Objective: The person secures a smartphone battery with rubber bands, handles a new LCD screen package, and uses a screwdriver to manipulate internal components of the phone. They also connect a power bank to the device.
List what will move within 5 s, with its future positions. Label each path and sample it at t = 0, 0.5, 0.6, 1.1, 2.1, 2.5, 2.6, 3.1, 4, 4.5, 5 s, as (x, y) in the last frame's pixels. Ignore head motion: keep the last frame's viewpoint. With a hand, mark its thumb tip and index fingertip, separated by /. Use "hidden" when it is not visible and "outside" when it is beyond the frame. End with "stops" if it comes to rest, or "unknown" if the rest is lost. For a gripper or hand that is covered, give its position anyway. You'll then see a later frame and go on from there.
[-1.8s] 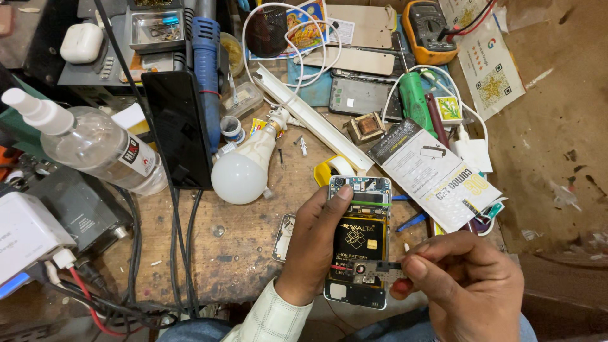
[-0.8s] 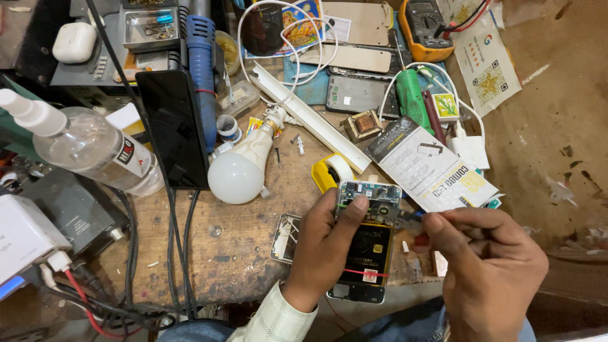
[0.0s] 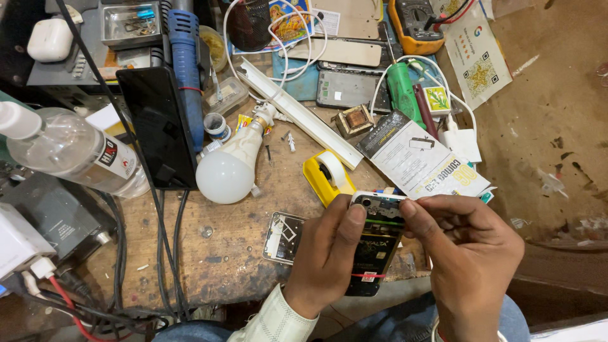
opened smartphone with battery and rubber bands: (372, 245) (373, 242) (373, 243) (369, 246) (369, 252) (369, 251) (369, 251) (369, 251) (381, 273) (382, 274) (376, 267)
small dark motherboard cover plate: (380, 206) (378, 216) (379, 220) (371, 216) (365, 219) (367, 223) (367, 223) (372, 226) (379, 270) (380, 256) (380, 244)
left hand: (360, 211)/(372, 210) (350, 215)/(360, 215) (350, 217)/(361, 218) (344, 215)/(358, 220) (372, 230)/(361, 217) (382, 239)/(366, 209) (378, 237)/(364, 214) (350, 225)/(356, 225) (360, 272)/(364, 252) (380, 276)/(364, 252) (369, 243)/(358, 234)
right hand: (411, 209)/(421, 203) (414, 222)/(440, 204) (410, 226)/(438, 205) (396, 227)/(412, 205) (395, 232)/(405, 208) (398, 235)/(409, 212) (399, 233)/(409, 211) (399, 235)/(414, 212) (403, 282)/(411, 250) (405, 283)/(412, 257) (399, 256)/(409, 223)

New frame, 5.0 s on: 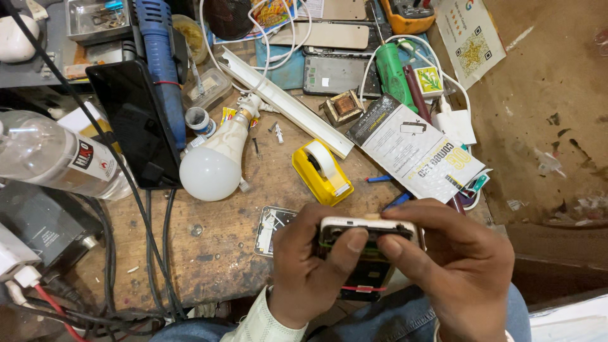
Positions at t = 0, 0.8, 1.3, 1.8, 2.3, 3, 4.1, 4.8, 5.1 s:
opened smartphone with battery and rubber bands: (366, 258) (352, 252) (348, 254) (354, 248) (374, 266) (378, 274) (361, 265) (346, 256) (199, 219)
small dark motherboard cover plate: (369, 235) (356, 203) (354, 202) (356, 216) (374, 264) hidden (369, 225) (354, 206) (169, 162)
left hand: (357, 234)/(346, 226) (369, 234)/(361, 195) (366, 235)/(360, 201) (364, 245)/(360, 203) (357, 268)/(362, 240) (362, 281)/(359, 254) (341, 229)/(357, 214) (350, 210)/(354, 205) (158, 168)/(178, 165)
right hand: (388, 246)/(397, 212) (381, 212)/(394, 186) (388, 215)/(374, 196) (388, 236)/(377, 210) (402, 267)/(419, 216) (408, 281)/(413, 256) (394, 230)/(390, 211) (395, 213)/(389, 187) (470, 155)/(485, 153)

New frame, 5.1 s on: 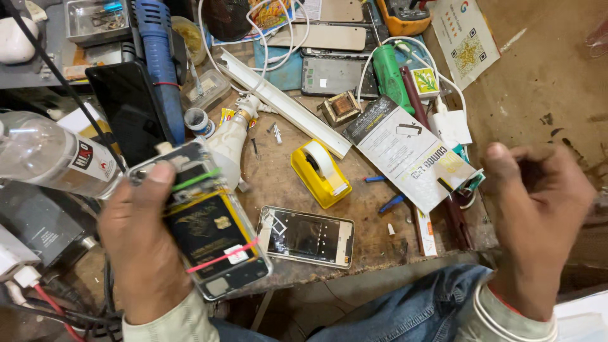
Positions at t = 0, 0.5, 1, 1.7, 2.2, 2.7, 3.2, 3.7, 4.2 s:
opened smartphone with battery and rubber bands: (201, 220) (148, 221) (154, 227) (155, 221) (174, 223) (173, 224) (187, 221) (186, 215) (184, 211)
small dark motherboard cover plate: (171, 163) (109, 163) (124, 167) (133, 161) (152, 164) (148, 166) (164, 164) (160, 159) (158, 156)
Combo LCD package: (412, 154) (395, 134) (380, 122) (396, 126) (406, 129) stops
teal precision screwdriver: hidden hidden hidden hidden hidden (429, 155) (409, 215) stops
left hand: (161, 169)/(181, 167) (92, 169)/(113, 165) (109, 170)/(136, 166) (117, 161)/(152, 162) (136, 164)/(165, 164) (139, 168)/(165, 165) (155, 169)/(177, 165) (151, 163)/(171, 160) (147, 161)/(168, 156)
right hand: (472, 156)/(486, 154) (409, 185)/(443, 124) (373, 82)/(386, 63) (296, 16)/(296, 1) unknown

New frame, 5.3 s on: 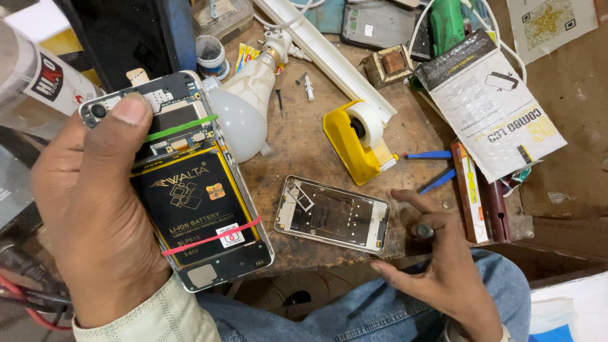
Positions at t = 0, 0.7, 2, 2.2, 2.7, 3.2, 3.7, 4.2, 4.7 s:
opened smartphone with battery and rubber bands: (182, 182) (175, 181) (168, 189) (166, 190) (169, 185) (176, 188) (177, 177) (183, 174) (184, 171)
small dark motherboard cover plate: (143, 101) (132, 94) (120, 97) (117, 100) (122, 96) (135, 103) (141, 100) stops
Combo LCD package: (491, 106) (491, 106) (380, 217) (371, 211) (418, 219) (540, 145) (473, 84) (462, 83) (462, 83)
teal precision screwdriver: (424, 231) (599, 233) (443, 233) (417, 233) (503, 202) (587, 171) (473, 183) (400, 190) (449, 194)
phone back housing with dark lining: (333, 215) (333, 215) (333, 215) (333, 215) (333, 215) (333, 215) (333, 215) (332, 203) (328, 200)
left hand: (123, 104)/(157, 103) (122, 100)/(165, 102) (98, 105)/(137, 105) (98, 102)/(139, 102) (104, 105)/(142, 103) (117, 107)/(151, 102) (125, 100)/(157, 103) (132, 103)/(161, 108) (131, 102)/(158, 103)
right hand: (378, 263)/(421, 226) (531, 207)/(570, 216) (317, 233)/(361, 188) (320, 226)/(378, 169) (352, 217)/(399, 167) (524, 154)/(576, 132) (460, 171)/(489, 159) (388, 246)/(414, 186) (391, 227)/(421, 195)

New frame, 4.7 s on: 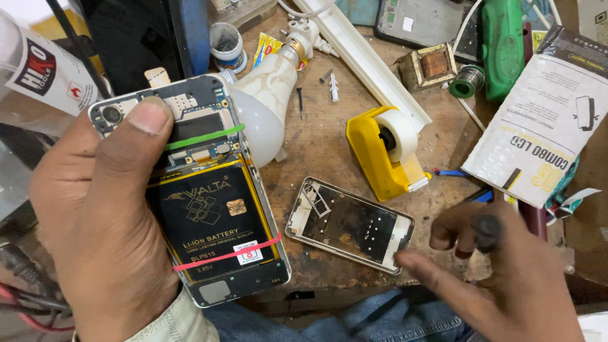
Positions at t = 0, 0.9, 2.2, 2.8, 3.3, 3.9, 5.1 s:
opened smartphone with battery and rubber bands: (198, 192) (208, 197) (208, 195) (212, 196) (207, 199) (201, 202) (211, 194)
small dark motherboard cover plate: (160, 105) (180, 106) (181, 107) (185, 106) (178, 107) (172, 109) (183, 103)
teal precision screwdriver: (485, 233) (436, 212) (538, 200) (439, 206) (418, 207) (448, 225) (604, 191)
phone back housing with dark lining: (350, 225) (350, 225) (350, 225) (354, 224) (357, 218) (366, 197) (483, 133)
small SIM card tray: (317, 200) (317, 200) (317, 200) (317, 200) (323, 203) hidden (315, 184)
left hand: (144, 111)/(176, 112) (161, 112)/(196, 112) (163, 110)/(193, 108) (167, 112)/(195, 107) (164, 111)/(192, 111) (156, 114)/(185, 113) (167, 108)/(198, 108)
right hand: (414, 260)/(452, 228) (400, 215)/(416, 198) (474, 212)/(489, 211) (398, 253)/(442, 219) (390, 256)/(428, 204) (408, 237)/(431, 221) (517, 172)/(574, 182)

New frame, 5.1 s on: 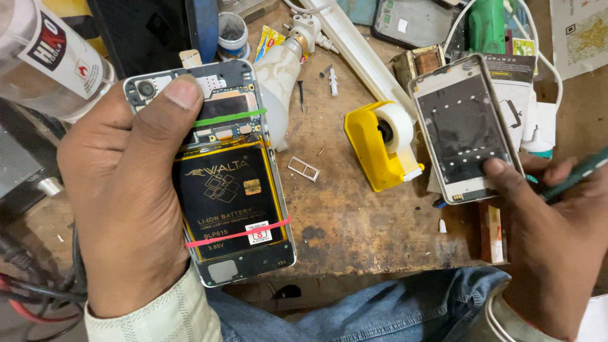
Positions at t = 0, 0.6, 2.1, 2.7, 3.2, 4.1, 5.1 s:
opened smartphone with battery and rubber bands: (217, 174) (243, 187) (304, 236) (316, 241) (381, 274) (389, 277) (380, 268)
small dark motherboard cover plate: (192, 84) (230, 100) (302, 169) (320, 178) (393, 211) (401, 218) (386, 204)
teal precision screwdriver: (572, 179) (420, 235) (422, 239) (433, 244) (543, 283) (539, 284) (502, 221)
phone back housing with dark lining: (465, 129) (440, 144) stops
left hand: (178, 87)/(205, 90) (219, 103)/(242, 112) (298, 175)/(307, 175) (321, 180)/(325, 184) (393, 219)/(389, 216) (404, 227)/(398, 222) (387, 211)/(384, 214)
right hand: (497, 163)/(546, 172) (396, 237)/(413, 219) (390, 234)/(406, 225) (403, 237)/(418, 229) (490, 256)/(519, 257) (484, 249)/(511, 258) (481, 213)/(601, 230)

